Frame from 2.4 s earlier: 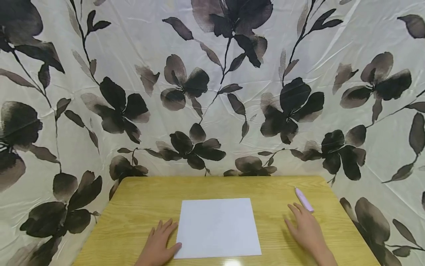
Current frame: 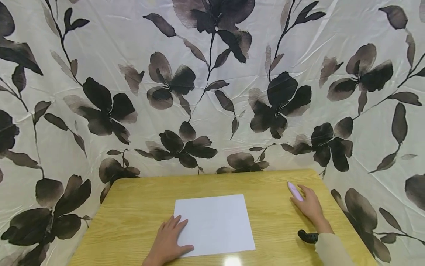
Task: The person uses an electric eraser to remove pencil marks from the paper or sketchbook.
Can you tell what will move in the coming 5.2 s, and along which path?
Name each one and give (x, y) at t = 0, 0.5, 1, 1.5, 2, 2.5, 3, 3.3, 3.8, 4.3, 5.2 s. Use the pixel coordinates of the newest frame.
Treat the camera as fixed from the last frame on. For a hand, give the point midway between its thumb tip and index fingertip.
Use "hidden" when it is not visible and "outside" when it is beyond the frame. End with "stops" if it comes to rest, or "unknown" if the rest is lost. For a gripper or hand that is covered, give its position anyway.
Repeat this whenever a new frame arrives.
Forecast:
lilac electric eraser pen: (296, 192) (294, 191) (294, 192) (291, 191) (281, 196) (261, 200) (247, 210) (243, 212) (243, 209) stops
right hand: (288, 190) (284, 189) (285, 191) (282, 190) (270, 195) (250, 200) (239, 211) (235, 213) (235, 211) stops

